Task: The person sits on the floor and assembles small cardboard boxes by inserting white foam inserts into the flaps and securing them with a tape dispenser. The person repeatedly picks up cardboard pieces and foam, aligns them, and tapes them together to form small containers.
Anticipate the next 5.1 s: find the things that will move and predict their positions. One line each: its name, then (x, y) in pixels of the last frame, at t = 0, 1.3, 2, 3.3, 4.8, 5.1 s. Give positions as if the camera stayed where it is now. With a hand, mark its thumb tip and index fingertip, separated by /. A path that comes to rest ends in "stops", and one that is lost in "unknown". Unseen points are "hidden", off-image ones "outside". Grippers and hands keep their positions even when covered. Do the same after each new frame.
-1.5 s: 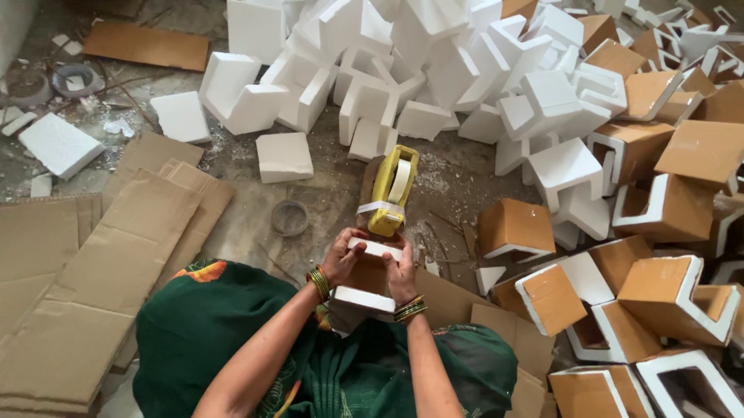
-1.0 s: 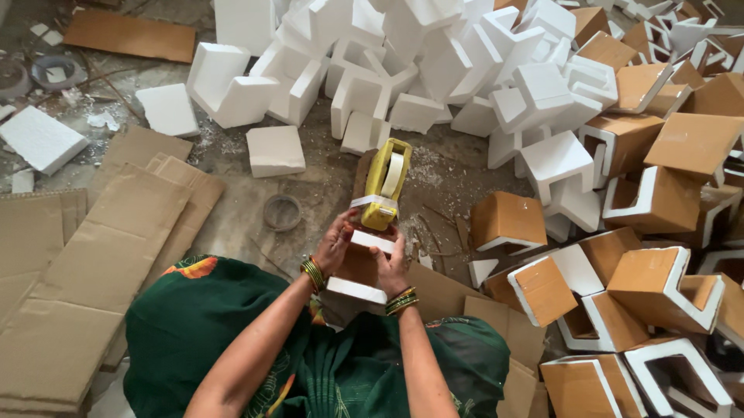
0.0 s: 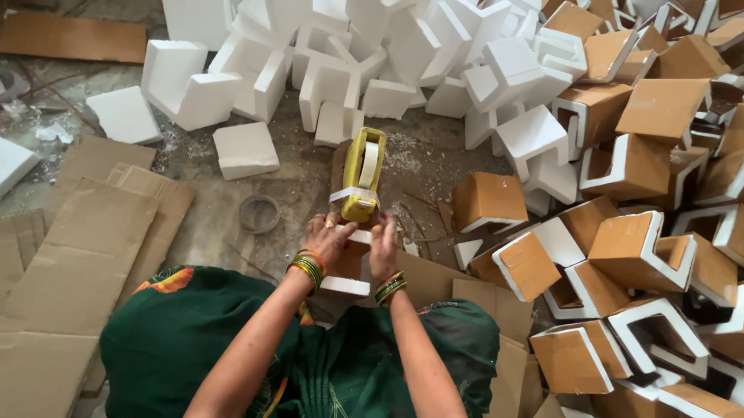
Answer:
left hand: (344, 241)/(355, 224) (358, 251)/(347, 216) (363, 254)/(347, 223) (335, 235)/(341, 215) (341, 250)/(343, 226) (342, 247)/(341, 225)
right hand: (377, 225)/(384, 211) (380, 243)/(384, 240) (360, 225)/(364, 231) (377, 242)/(374, 241) (357, 240)/(361, 241) (354, 221)/(366, 220)

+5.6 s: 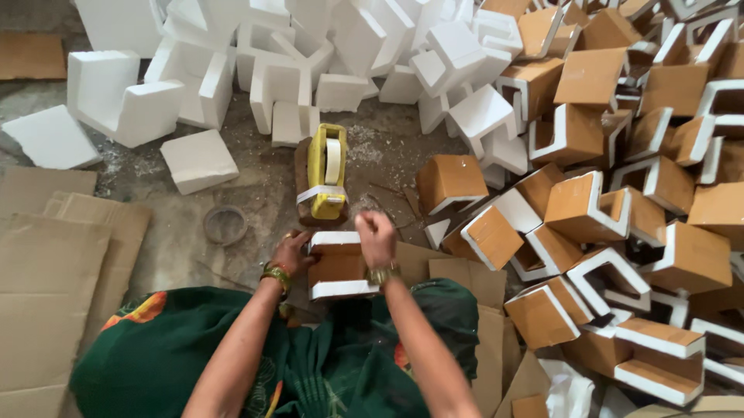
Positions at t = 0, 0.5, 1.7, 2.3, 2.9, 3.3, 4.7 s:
U-shaped foam piece covered in brown cardboard: (338, 266) (330, 280) (321, 253) (324, 251) (328, 279) (319, 275) (343, 319)
left hand: (316, 260)/(316, 231) (315, 293)/(312, 289) (309, 267)/(293, 261) (311, 270)/(297, 258) (306, 303)/(278, 276) (303, 301)/(285, 283) (318, 311)/(314, 275)
right hand: (357, 220)/(358, 217) (370, 250)/(346, 246) (318, 299)/(318, 295) (379, 237)/(364, 228) (339, 220)/(328, 227) (320, 228)/(322, 231) (364, 297)/(356, 283)

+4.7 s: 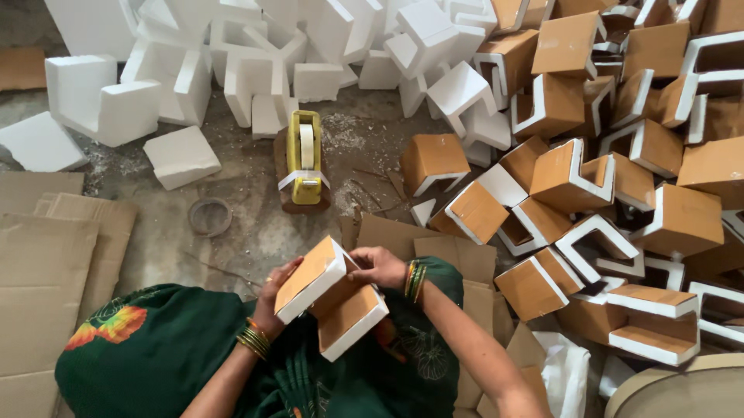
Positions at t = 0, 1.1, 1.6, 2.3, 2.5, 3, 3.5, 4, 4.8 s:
white U-shaped foam insert: (101, 102) (107, 100) (248, 188) (72, 170) (276, 236) (318, 260) (313, 242) stops
long tan cardboard strip: (395, 238) (403, 237) (416, 224) (254, 308) (254, 308) (254, 308) (283, 265) (281, 273) (300, 276)
left hand: (306, 292)/(300, 257) (140, 137)/(116, 128) (203, 240)/(207, 213) (121, 253)/(90, 237) (228, 276)/(254, 265) (279, 270)/(289, 243) (244, 257)/(207, 249) (263, 254)/(252, 247) (300, 254)/(302, 254)
right hand: (351, 276)/(343, 263) (406, 242)/(410, 225) (427, 193)/(425, 181) (343, 213)/(342, 175) (342, 236)/(371, 179) (334, 270)/(350, 231) (332, 250)/(348, 238) (328, 254)/(342, 244) (376, 236)/(370, 214)

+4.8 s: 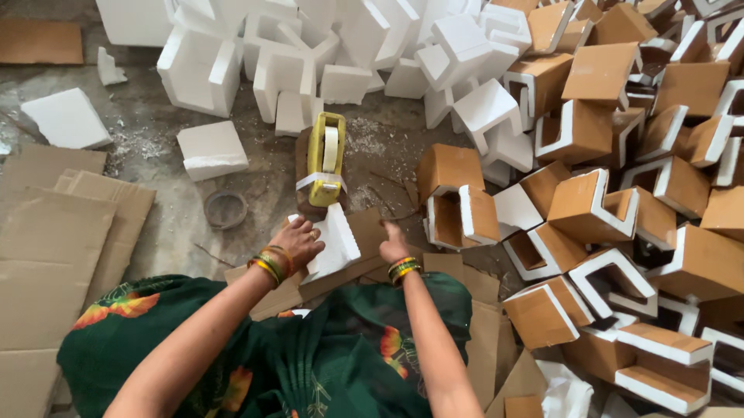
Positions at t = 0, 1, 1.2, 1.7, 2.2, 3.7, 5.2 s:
white U-shaped foam insert: (327, 243) (324, 227) (326, 226) (320, 222) (325, 226) (315, 236) (325, 223)
long tan cardboard strip: (320, 272) (333, 259) (347, 253) (345, 246) (352, 254) (312, 267) (324, 227)
left hand: (311, 251)/(313, 251) (330, 244)/(327, 241) (330, 244)/(329, 242) (339, 245)/(331, 240) (341, 260)/(338, 235) (290, 228)/(284, 215) (336, 223)/(306, 187)
right hand: (386, 240)/(382, 218) (355, 234)/(367, 215) (343, 224)/(363, 195) (334, 212)/(349, 195) (340, 225)/(351, 197) (342, 262)/(357, 251) (332, 258)/(335, 230)

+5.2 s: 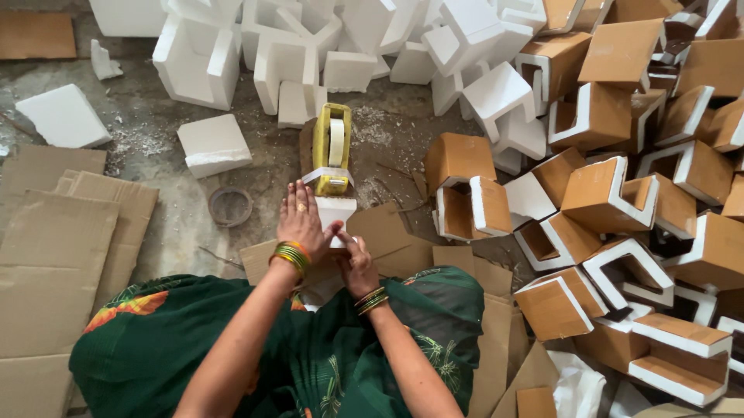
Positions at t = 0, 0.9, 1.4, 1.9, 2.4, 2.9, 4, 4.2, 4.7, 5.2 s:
white U-shaped foam insert: (327, 221) (328, 224) (327, 225) (325, 228) (325, 227) (326, 226) hidden hidden (323, 242) (321, 232)
long tan cardboard strip: (327, 265) (324, 261) (326, 262) (326, 266) (324, 266) (324, 263) (310, 289) (308, 293) (311, 294) (304, 291)
orange-brown cardboard liner strip: (536, 404) (536, 404) (556, 412) (533, 391) (529, 348) (543, 282) (322, 218) (323, 216) (320, 227) (321, 223)
left hand: (338, 221)/(306, 184) (343, 226)/(312, 187) (341, 228)/(312, 188) (339, 229)/(309, 190) (337, 228)/(308, 189) (338, 228)/(308, 190) (307, 211)/(303, 212) (305, 212)/(305, 209) (300, 232)/(300, 222) (302, 227)/(289, 216)
right hand: (336, 256)/(338, 228) (496, 311)/(510, 303) (527, 342)/(534, 342) (498, 331)/(503, 331) (536, 348)/(537, 346) (550, 298)/(558, 283) (341, 226)/(357, 213) (340, 228)/(346, 217) (329, 230)/(334, 233) (333, 232)/(339, 233)

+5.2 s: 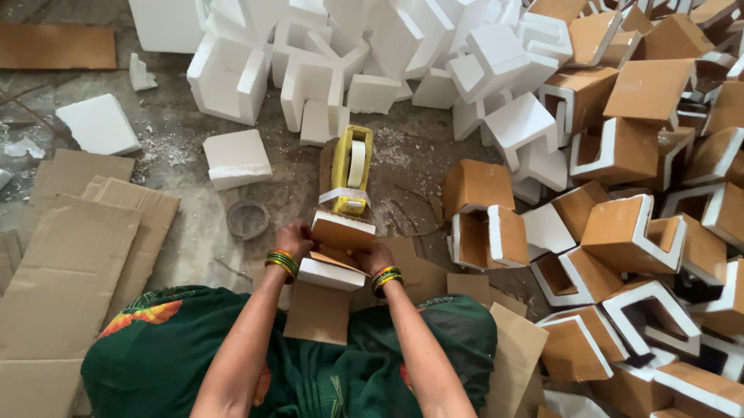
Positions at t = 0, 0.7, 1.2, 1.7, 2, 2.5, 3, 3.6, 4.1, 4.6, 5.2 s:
white U-shaped foam insert: (337, 253) (337, 256) (336, 257) (337, 256) (339, 262) (332, 267) (336, 270) stops
long tan cardboard strip: (319, 312) (318, 315) (318, 317) (318, 317) (326, 324) (319, 329) stops
orange-brown cardboard liner strip: (339, 246) (337, 249) (335, 250) (336, 252) (338, 260) (332, 263) (335, 269) (336, 271) (336, 275) (339, 271) (336, 268)
left hand: (319, 247)/(307, 236) (314, 246)/(301, 228) (317, 239)/(303, 229) (315, 237)/(315, 214) (314, 245)/(314, 227) (330, 251)/(328, 227) (332, 243)/(334, 231) (336, 246)/(331, 232) (330, 258)/(343, 229) (334, 251)/(343, 232) (336, 253)/(345, 233)
right hand: (349, 253)/(355, 255) (346, 250)/(354, 231) (344, 255)/(352, 237) (342, 249)/(348, 234) (340, 254)/(350, 238) (343, 252)/(355, 228) (345, 251)/(360, 231) (344, 256)/(359, 227) (345, 251)/(353, 231) (360, 237)/(358, 221) (356, 258)/(357, 251)

